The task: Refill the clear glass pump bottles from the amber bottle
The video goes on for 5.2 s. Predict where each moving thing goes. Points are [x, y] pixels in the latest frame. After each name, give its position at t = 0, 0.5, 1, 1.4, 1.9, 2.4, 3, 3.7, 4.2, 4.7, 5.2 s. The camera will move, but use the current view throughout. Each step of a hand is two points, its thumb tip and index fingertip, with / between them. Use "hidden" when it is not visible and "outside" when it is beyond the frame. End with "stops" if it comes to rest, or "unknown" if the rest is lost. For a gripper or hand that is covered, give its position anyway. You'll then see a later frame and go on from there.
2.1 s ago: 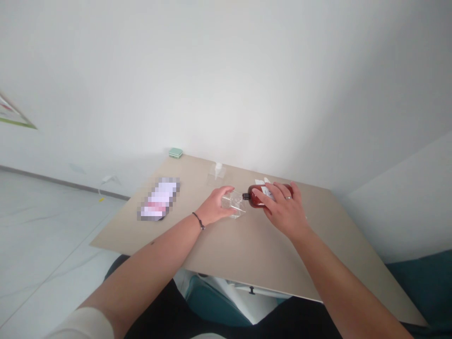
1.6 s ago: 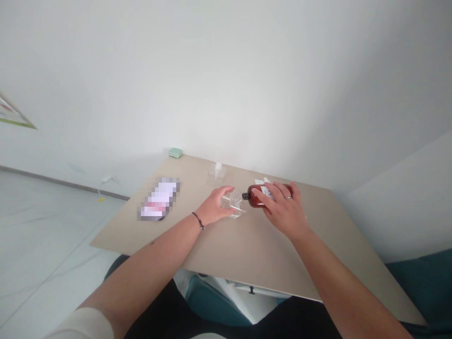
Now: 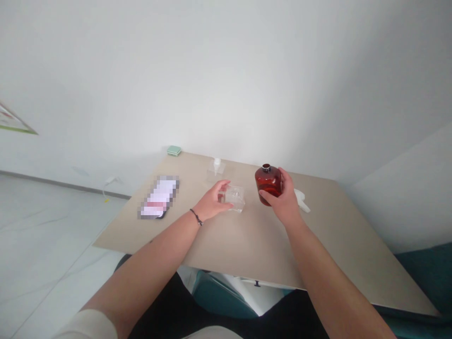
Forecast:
amber bottle: [269, 185] [260, 172] [256, 175] stops
clear square glass bottle: [234, 198] [234, 199] [235, 200] [236, 201] [236, 200] [236, 200] [236, 201] [232, 202] [232, 204] [239, 210] [243, 214]
crumpled white tissue: [302, 200] [302, 200] [302, 200] [302, 200] [302, 200] [302, 200] [296, 194] [236, 188] [236, 191] [240, 198] [243, 201]
left hand: [234, 206]/[230, 183] [233, 206]/[231, 183] [233, 206]/[233, 185] [233, 206]/[234, 185] [233, 207]/[234, 184] [233, 207]/[233, 185] [232, 207]/[232, 185] [235, 208]/[232, 182] [239, 215]/[232, 181] [240, 216]/[241, 181] [240, 222]/[238, 186]
right hand: [261, 190]/[278, 168] [252, 178]/[271, 160] [249, 179]/[267, 165] [247, 181]/[265, 169] [253, 179]/[271, 166] [280, 194]/[276, 192] [297, 197]/[300, 191] [235, 196]/[232, 191] [234, 195]/[237, 195] [240, 200]/[238, 198] [241, 205]/[247, 203]

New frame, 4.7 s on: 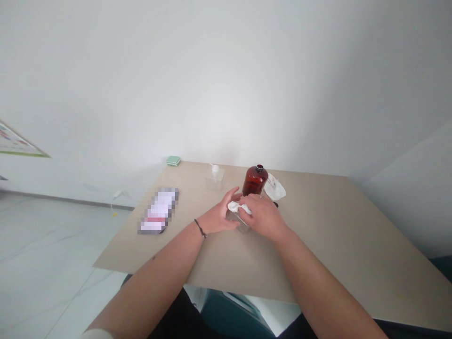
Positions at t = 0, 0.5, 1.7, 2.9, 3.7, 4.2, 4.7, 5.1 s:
crumpled white tissue: [238, 208] [242, 211] [289, 208] [269, 211] [261, 213] [256, 215] stops
black screw cap: [276, 204] hidden [273, 206] [260, 208] [247, 210] stops
left hand: [241, 227]/[240, 187] [242, 233]/[238, 193] stops
right hand: [240, 208]/[239, 206] [242, 213]/[248, 210] [278, 206]/[278, 204] [259, 211]/[257, 205] [249, 215]/[249, 215] [249, 216]/[241, 209] [247, 213]/[243, 206] [242, 204]/[253, 211]

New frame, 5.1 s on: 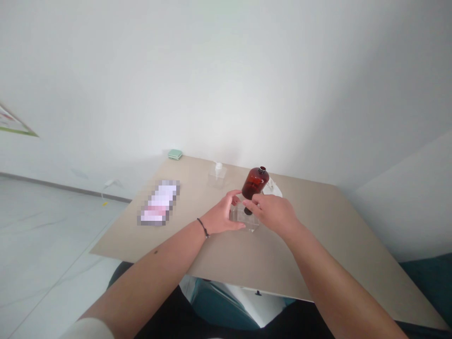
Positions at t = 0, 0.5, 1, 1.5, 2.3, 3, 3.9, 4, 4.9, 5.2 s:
clear square glass bottle: [244, 218] [245, 218] [245, 217] [246, 218] [247, 217] [243, 216] [244, 207] [242, 205] [246, 202] [240, 204]
crumpled white tissue: [260, 210] [259, 210] [259, 210] [260, 212] [265, 214] [255, 201] [253, 196] [252, 196] [262, 197] [255, 199]
black screw cap: [248, 211] [249, 208] [249, 210] [248, 211] [248, 211] [247, 205] [242, 197] [239, 194] [244, 188] [240, 192]
left hand: [244, 228]/[241, 192] [244, 228]/[241, 192] [243, 227]/[241, 193] [244, 228]/[241, 193] [245, 231]/[241, 194] [242, 220]/[241, 196] [246, 216]/[237, 195] [244, 212]/[235, 192] unknown
right hand: [245, 202]/[254, 210] [246, 209]/[251, 207] [246, 213]/[245, 207] [249, 214]/[244, 207] [264, 212]/[259, 206] [253, 201]/[246, 195] [254, 196]/[246, 191] [252, 197]/[245, 193] [262, 198]/[259, 191] [255, 198]/[250, 192]

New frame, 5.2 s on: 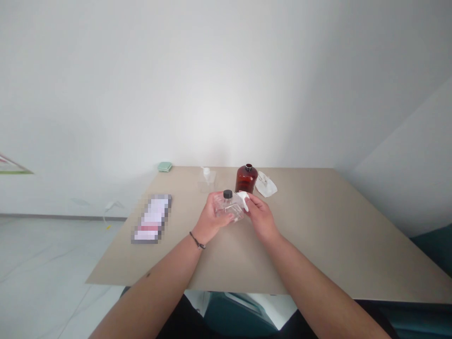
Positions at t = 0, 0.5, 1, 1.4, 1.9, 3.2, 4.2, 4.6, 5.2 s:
clear square glass bottle: [229, 206] [224, 202] [232, 211] [229, 204] [229, 209] [246, 218] [295, 190] [272, 204] [226, 188]
crumpled white tissue: [244, 199] [238, 206] [245, 198] [243, 198] [241, 202] [265, 221] [303, 205] [288, 208] [276, 221]
black screw cap: [227, 194] [219, 190] [230, 195] [227, 190] [226, 195] [248, 209] [298, 180] [274, 195] [222, 180]
left hand: [235, 216]/[225, 195] [226, 210]/[219, 191] [229, 214]/[229, 192] [226, 206]/[224, 191] [231, 218]/[226, 196] [241, 235]/[233, 199] [233, 220]/[235, 201] [247, 222]/[242, 196] [223, 195]/[229, 167]
right hand: [243, 197]/[238, 192] [238, 203]/[233, 200] [247, 195]/[241, 192] [245, 197]/[241, 192] [240, 199]/[234, 198] [250, 228]/[251, 202] [292, 190]/[303, 181] [273, 210]/[276, 191] [267, 211]/[261, 194]

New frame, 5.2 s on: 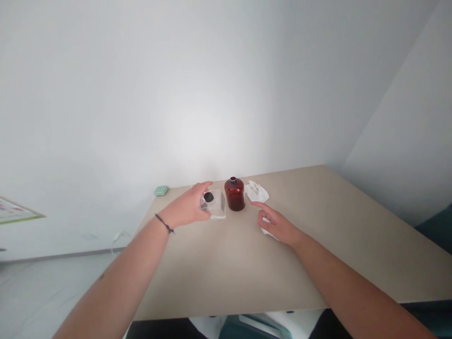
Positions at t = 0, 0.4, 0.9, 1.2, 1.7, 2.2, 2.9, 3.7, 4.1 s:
clear square glass bottle: [213, 204] [216, 192] [218, 195] stops
black screw cap: [208, 197] [213, 185] [216, 187] stops
left hand: [211, 212]/[214, 184] [214, 197]/[216, 182] [217, 199]/[218, 187] [219, 200]/[219, 188] [219, 201]/[220, 188] [220, 199]/[219, 189] [216, 189]/[218, 189] [219, 189]/[219, 188] [220, 188]/[219, 188]
right hand: [257, 221]/[250, 204] [258, 219]/[251, 211] stops

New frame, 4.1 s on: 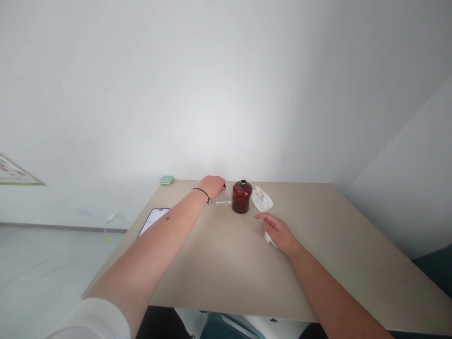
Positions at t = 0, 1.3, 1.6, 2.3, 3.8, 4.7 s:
clear square glass bottle: [223, 196] [223, 196] [223, 196] [223, 196] [223, 194] [217, 206]
crumpled white tissue: [269, 239] [269, 240] [269, 240] [269, 239] [275, 205] hidden
black screw cap: [224, 186] [223, 189] [222, 187] [220, 183] [220, 218] hidden
white pump with dip tube: hidden hidden hidden hidden [254, 182] [226, 190]
left hand: [226, 188]/[224, 188] [227, 185]/[220, 185] [227, 184]/[219, 186] [220, 186]/[220, 184] [221, 202]/[219, 181] [219, 215]/[210, 192]
right hand: [260, 222]/[254, 219] [259, 222]/[254, 222] [259, 222]/[254, 223] [260, 220]/[255, 223] [257, 183]/[260, 180] [230, 189]/[224, 186]

